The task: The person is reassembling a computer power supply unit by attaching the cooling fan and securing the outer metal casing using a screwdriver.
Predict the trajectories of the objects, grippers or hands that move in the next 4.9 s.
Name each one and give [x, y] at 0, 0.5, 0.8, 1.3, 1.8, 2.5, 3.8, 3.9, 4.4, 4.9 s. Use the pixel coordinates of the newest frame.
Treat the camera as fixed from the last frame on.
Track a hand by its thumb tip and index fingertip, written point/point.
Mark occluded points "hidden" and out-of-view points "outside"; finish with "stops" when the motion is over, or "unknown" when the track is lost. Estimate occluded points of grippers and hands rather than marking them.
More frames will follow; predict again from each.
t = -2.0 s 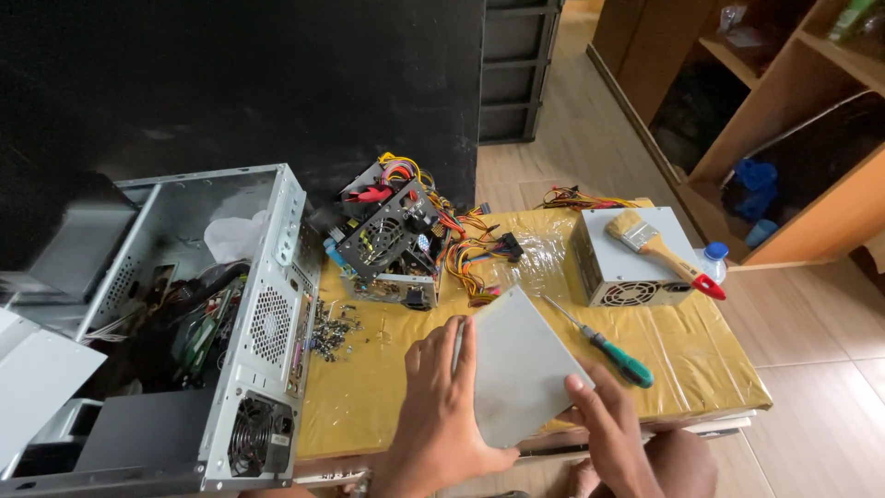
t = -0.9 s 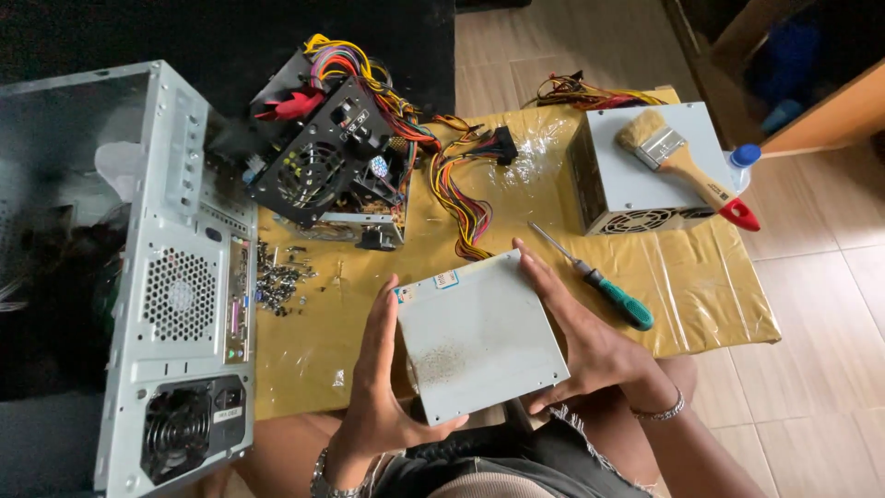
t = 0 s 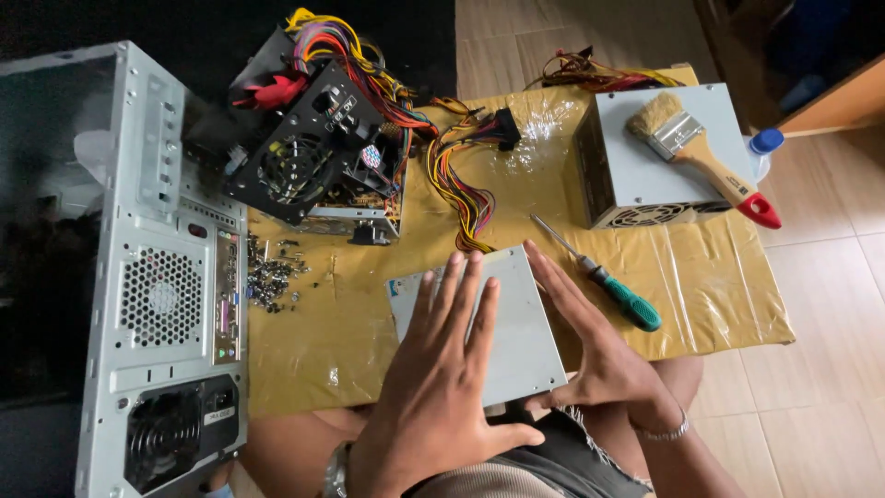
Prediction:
grey power supply with stickers and dust patch: [484, 329] [477, 326] [475, 327] [472, 333] [467, 324] [464, 325] [447, 323] stops
green-handled screwdriver: [600, 275] [600, 275] [600, 275] [600, 275] [600, 275] [600, 275] [605, 365] [601, 389] [730, 440] [548, 380]
left hand: [544, 433]/[490, 278] [540, 394]/[501, 250] [544, 396]/[502, 253] [497, 409]/[464, 335] [453, 402]/[382, 307] [495, 410]/[380, 310] [412, 416]/[407, 292] [413, 414]/[412, 296] [435, 426]/[389, 290] [433, 403]/[379, 294]
right hand: [526, 416]/[529, 262] [535, 395]/[537, 320] [530, 400]/[535, 318] [545, 407]/[531, 269] [503, 414]/[565, 267] [472, 402]/[561, 315] [636, 390]/[621, 342] [638, 419]/[610, 381] [742, 449]/[723, 422] [550, 407]/[548, 348]

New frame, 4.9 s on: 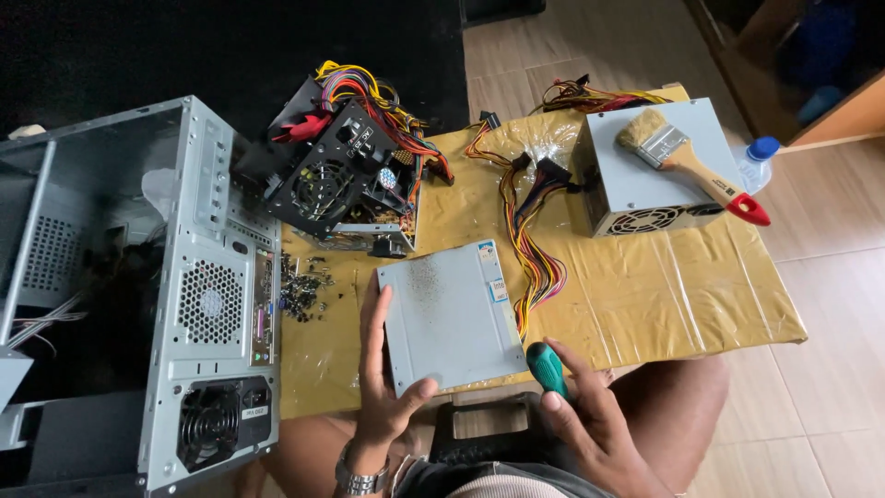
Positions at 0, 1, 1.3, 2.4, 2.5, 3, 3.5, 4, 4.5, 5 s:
green-handled screwdriver: [550, 375] [609, 341] [591, 356] [613, 356] [613, 358] [605, 316] [617, 293] stops
left hand: [437, 382]/[391, 290] [426, 384]/[374, 288] [416, 384]/[372, 289] [401, 389]/[375, 292] [412, 390]/[377, 297] [427, 382]/[376, 331] [542, 378]/[488, 289] [534, 366]/[493, 283] [524, 360]/[490, 280] [518, 360]/[485, 283]
right hand: [552, 400]/[550, 345] [559, 364]/[553, 331] [541, 376]/[536, 340] [594, 370]/[597, 335] [593, 371]/[596, 338] [582, 331]/[571, 296] [527, 348]/[524, 328] [539, 350]/[533, 333] [535, 343]/[526, 328] [533, 343]/[524, 327]

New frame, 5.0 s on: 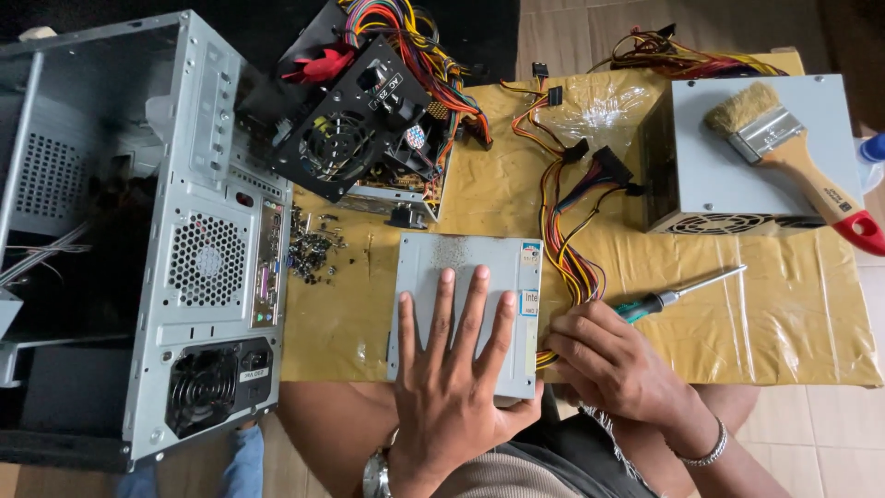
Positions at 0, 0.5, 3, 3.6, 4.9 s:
green-handled screwdriver: [655, 302] [643, 306] hidden [730, 412] [726, 399]
small silver screw: hidden hidden hidden [479, 438] [501, 449]
left hand: [537, 379]/[512, 293] [499, 451]/[437, 356] [400, 433]/[399, 424] [468, 444]/[482, 436] [498, 476]/[494, 453]
right hand: [556, 358]/[549, 341] [590, 330]/[597, 310] unknown

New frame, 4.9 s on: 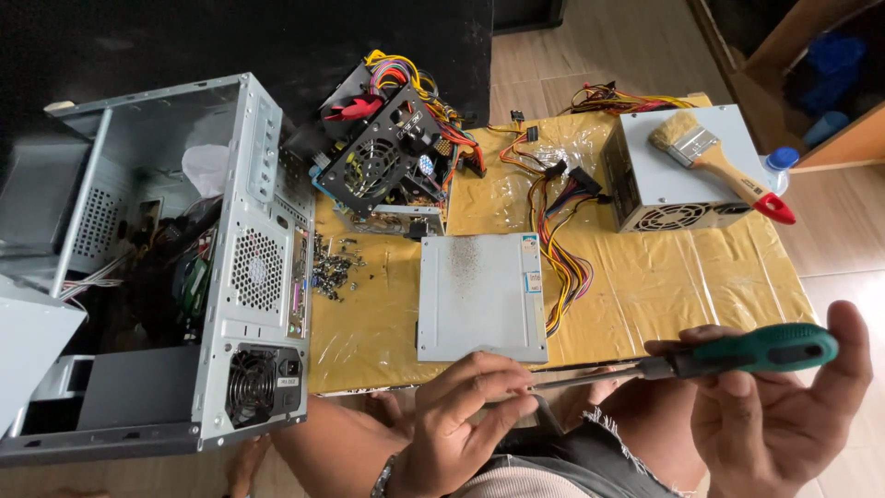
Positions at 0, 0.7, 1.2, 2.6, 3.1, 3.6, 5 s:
green-handled screwdriver: [698, 361] [765, 384] [725, 372] [658, 334] [605, 315] [573, 306] [550, 302]
small silver screw: [528, 389] [612, 404] [578, 396] [533, 333] [514, 327] [502, 325] [495, 323]
left hand: [531, 402]/[527, 379] [554, 319]/[529, 303] [556, 348]/[575, 310] [551, 321]/[563, 309] [553, 315]/[562, 308] [547, 333]/[561, 309] [555, 316]/[564, 308]
right hand: [738, 385]/[845, 316] [816, 400]/outside [767, 390]/[854, 326] [688, 374]/[753, 304] [632, 345]/[683, 280] [566, 321]/[607, 253] [560, 333]/[580, 260]

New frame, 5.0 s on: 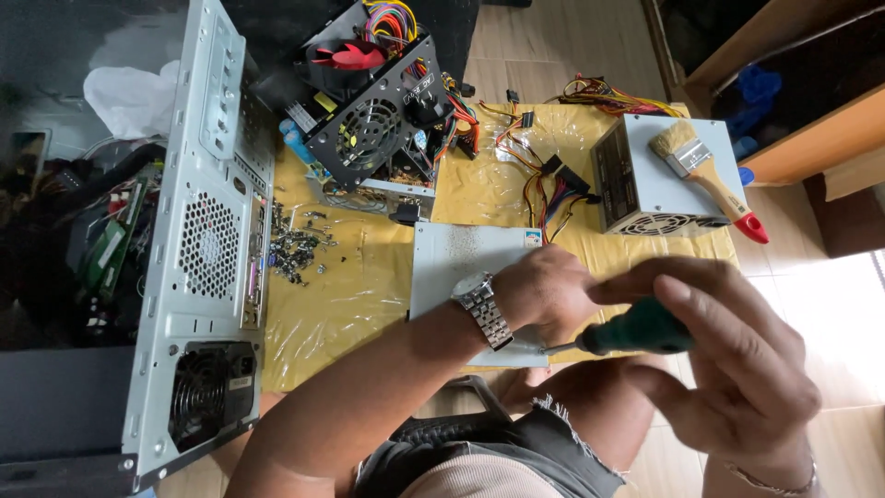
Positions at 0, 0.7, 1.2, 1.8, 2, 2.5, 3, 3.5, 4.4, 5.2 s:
green-handled screwdriver: [615, 335] [615, 349] [632, 348] [617, 348] [618, 349] [621, 345] [629, 342] [629, 348] [629, 360] [636, 353]
small silver screw: [543, 351] [544, 350] [546, 353] [539, 341] [533, 342] [525, 336] [533, 343] [547, 353] [548, 371] [561, 365]
left hand: [549, 325]/[558, 316] [548, 322]/[554, 317] [545, 323]/[551, 318] [545, 328]/[553, 322] [547, 327]/[553, 322] [574, 289]/[572, 288] [567, 230]/[549, 252] [567, 236]/[551, 237] [491, 377]/[521, 274] [532, 371]/[530, 276]
right hand: [621, 370]/[663, 293] [618, 380]/[654, 303] [622, 375]/[679, 304] [648, 405]/[686, 323] [643, 413]/[669, 327] [660, 382]/[690, 310] [636, 390]/[692, 292] [625, 384]/[676, 308] [622, 389]/[669, 303] [622, 368]/[685, 296]

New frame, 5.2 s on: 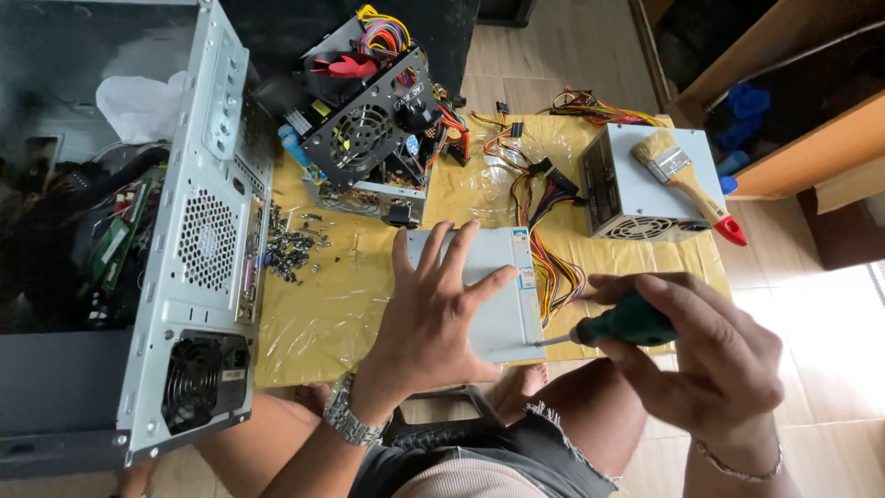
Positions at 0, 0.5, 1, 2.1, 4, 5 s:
green-handled screwdriver: [604, 328] [627, 335] [729, 375] [558, 348] [603, 381] [671, 369]
left hand: [517, 360]/[511, 266] [506, 362]/[513, 268] [465, 400]/[427, 267] [448, 362]/[414, 337] [319, 283]/[309, 267] [403, 347]/[414, 336]
right hand: [594, 345]/[645, 271] [589, 343]/[677, 294] [726, 366]/[720, 346] [517, 372]/[546, 312] [589, 375]/[606, 322] [748, 387]/[729, 339]

